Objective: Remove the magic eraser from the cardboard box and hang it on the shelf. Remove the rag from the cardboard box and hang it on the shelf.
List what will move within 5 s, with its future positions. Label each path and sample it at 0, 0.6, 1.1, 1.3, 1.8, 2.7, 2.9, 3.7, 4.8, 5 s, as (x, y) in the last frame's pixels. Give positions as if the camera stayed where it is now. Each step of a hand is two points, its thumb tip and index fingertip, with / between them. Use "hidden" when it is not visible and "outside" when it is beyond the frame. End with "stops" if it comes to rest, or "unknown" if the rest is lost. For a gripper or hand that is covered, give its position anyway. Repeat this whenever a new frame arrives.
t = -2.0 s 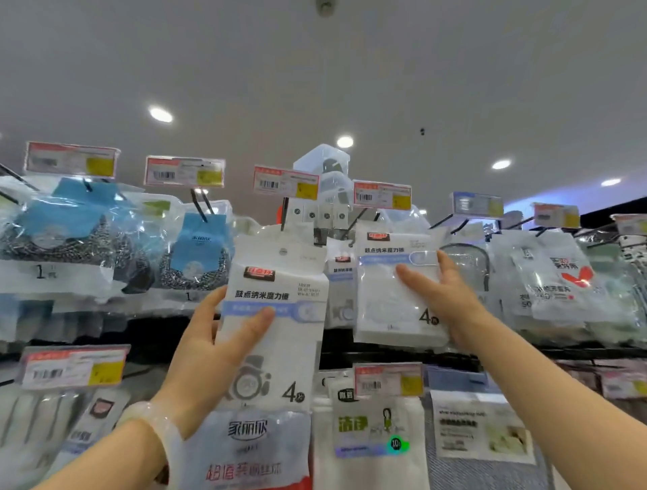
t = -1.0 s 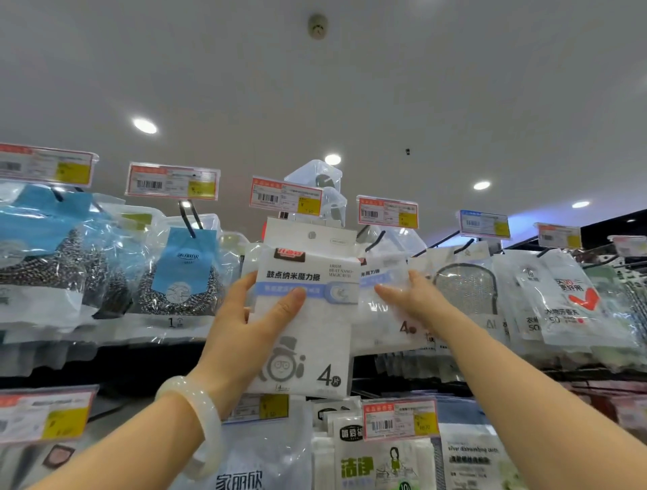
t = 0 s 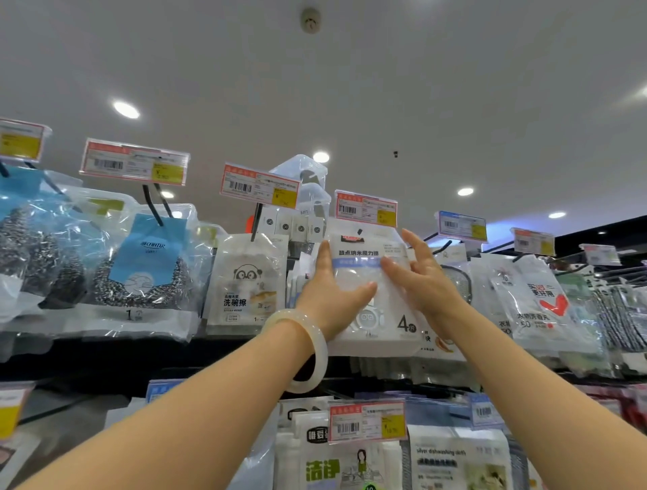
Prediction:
white magic eraser pack: (372, 288) (360, 294) (351, 292) (356, 301) stops
left hand: (374, 283)/(331, 237) (359, 307)/(319, 258) (329, 315)/(292, 245) (259, 317)/(229, 242) unknown
right hand: (379, 258)/(394, 230) (357, 282)/(384, 244) (345, 284)/(368, 247) (256, 297)/(274, 253) unknown

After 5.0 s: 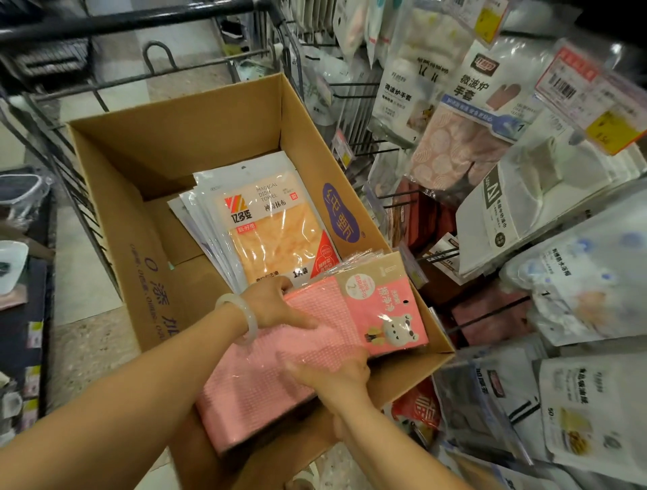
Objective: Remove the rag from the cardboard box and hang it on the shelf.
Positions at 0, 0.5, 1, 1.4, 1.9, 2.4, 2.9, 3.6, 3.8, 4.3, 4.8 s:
pink rag pack: (308, 349) (296, 320) (274, 304) outside hidden hidden hidden hidden hidden hidden hidden
left hand: (321, 321)/(293, 282) (302, 288)/(295, 257) (239, 268)/(256, 221) (377, 421)/(373, 303) unknown
right hand: (282, 355)/(358, 336) (312, 326)/(379, 308) (373, 281)/(377, 236) (526, 418)/(609, 334) unknown

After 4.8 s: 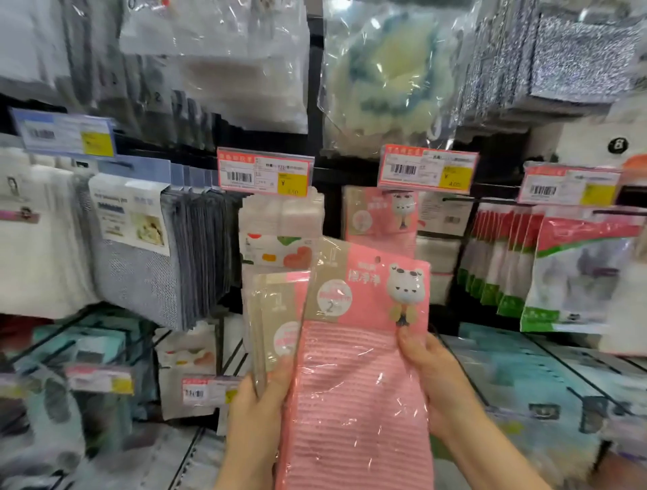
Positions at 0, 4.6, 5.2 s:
pink rag pack: (359, 379) (431, 276) (386, 252)
beige rag pack: hidden (270, 378) (281, 370)
left hand: (292, 355)/(294, 350) (215, 348)/(215, 358) (235, 340)/(234, 354)
right hand: (393, 333)/(381, 319) (434, 209)/(443, 204) (356, 279)/(360, 289)

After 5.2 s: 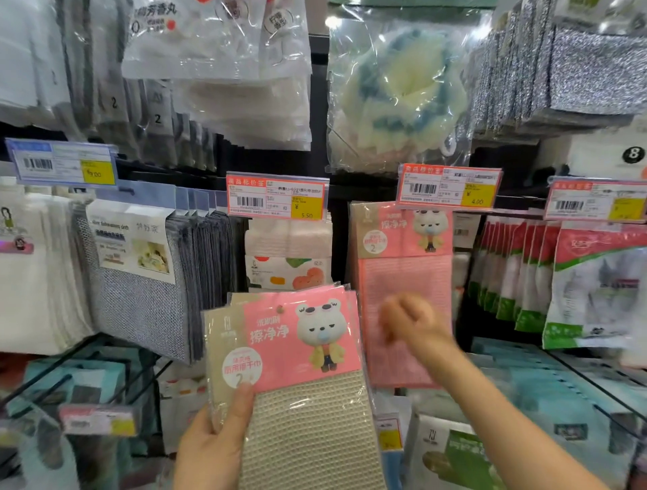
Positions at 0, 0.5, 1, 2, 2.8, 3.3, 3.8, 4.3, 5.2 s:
beige rag pack: (298, 409) (334, 413) (372, 412) (435, 338) (435, 342) (431, 343) (442, 346) (436, 346) (444, 342)
gray-green rag pack: hidden hidden hidden (307, 402) (308, 409) (312, 399) (314, 391) (315, 387) (317, 383)
left hand: (248, 378)/(246, 394) (296, 368)/(287, 377) (299, 358)/(292, 363) (272, 354)/(264, 362) (276, 358)/(268, 360) (282, 348)/(274, 352) (285, 345)/(277, 342) (290, 339)/(281, 333) (285, 325)/(276, 325)
right hand: (374, 304)/(378, 315) (362, 376)/(385, 366) (416, 357)/(403, 357) (480, 255)/(492, 222) (480, 260)/(499, 226) (471, 257)/(485, 225) (480, 263)/(497, 231) (477, 270)/(493, 235) (471, 254)/(484, 222)

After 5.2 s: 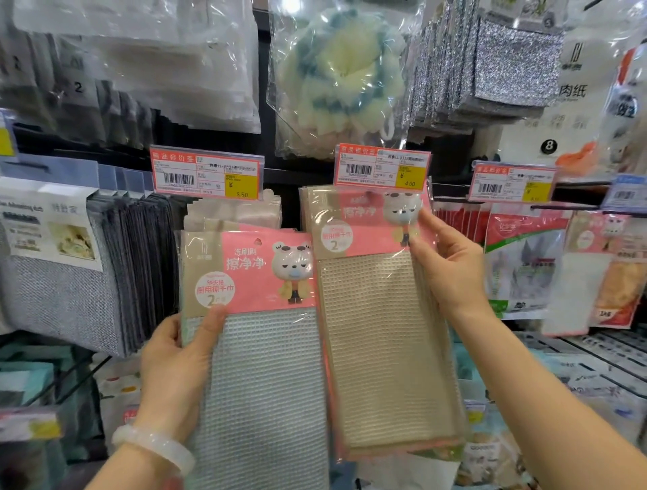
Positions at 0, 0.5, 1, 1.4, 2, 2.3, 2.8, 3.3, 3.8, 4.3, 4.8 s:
beige rag pack: (384, 318) (360, 288) (374, 256) (374, 256) (374, 256) hidden hidden hidden hidden hidden hidden
gray-green rag pack: (258, 364) (248, 367) (285, 345) (291, 348) (326, 349) (375, 303) (379, 323) (360, 293) (366, 267) stops
pink rag pack: hidden hidden hidden hidden (233, 343) (248, 351) (252, 353) (238, 358) (274, 356) (327, 339) (367, 317)
gray-green rag pack: hidden hidden hidden hidden hidden hidden hidden hidden hidden (232, 367) (248, 365)
left hand: (222, 308)/(216, 309) (206, 307)/(200, 312) (248, 287)/(240, 289) (245, 295)/(237, 296) (218, 295)/(227, 314) (210, 295)/(219, 313) (204, 292)/(213, 313) (180, 304)/(190, 315) (225, 306)/(229, 316) (214, 304)/(229, 320) (194, 301)/(208, 318)
right hand: (408, 235)/(419, 204) (379, 241)/(388, 211) (317, 278)/(347, 274) (331, 283)/(342, 278) (384, 265)/(380, 266) (424, 224)/(432, 224) (401, 229)/(410, 231) (378, 229)/(400, 230) (314, 292)/(338, 289) (380, 251)/(387, 245) (404, 217)/(415, 214)

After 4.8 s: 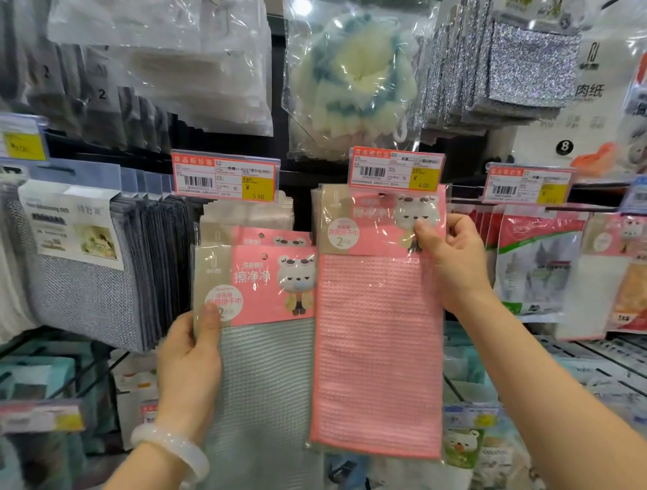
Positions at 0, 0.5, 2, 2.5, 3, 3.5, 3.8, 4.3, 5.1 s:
pink rag pack: (379, 318) (384, 300) (380, 222) (380, 222) (380, 222) (380, 222) hidden hidden hidden
gray-green rag pack: (263, 364) (254, 370) (325, 361) (374, 307) (381, 303) (397, 291) (377, 288) (379, 214) hidden
pink rag pack: hidden hidden (248, 345) (260, 345) (247, 346) (264, 353) (278, 359) (333, 353) (383, 310)
left hand: (211, 300)/(223, 317) (194, 304)/(207, 324) (231, 311)/(247, 322) (211, 306)/(223, 316) (182, 309)/(196, 314) (198, 308)/(216, 317) (214, 314)/(231, 321) (275, 305)/(288, 310) (350, 287)/(340, 232)
right hand: (416, 219)/(428, 216) (397, 210)/(408, 210) (361, 276)/(367, 267) (409, 222)/(420, 217) (393, 214)/(406, 216) (393, 207)/(415, 205) (388, 220)/(410, 225) (373, 271)/(388, 259) (422, 219)/(429, 195)

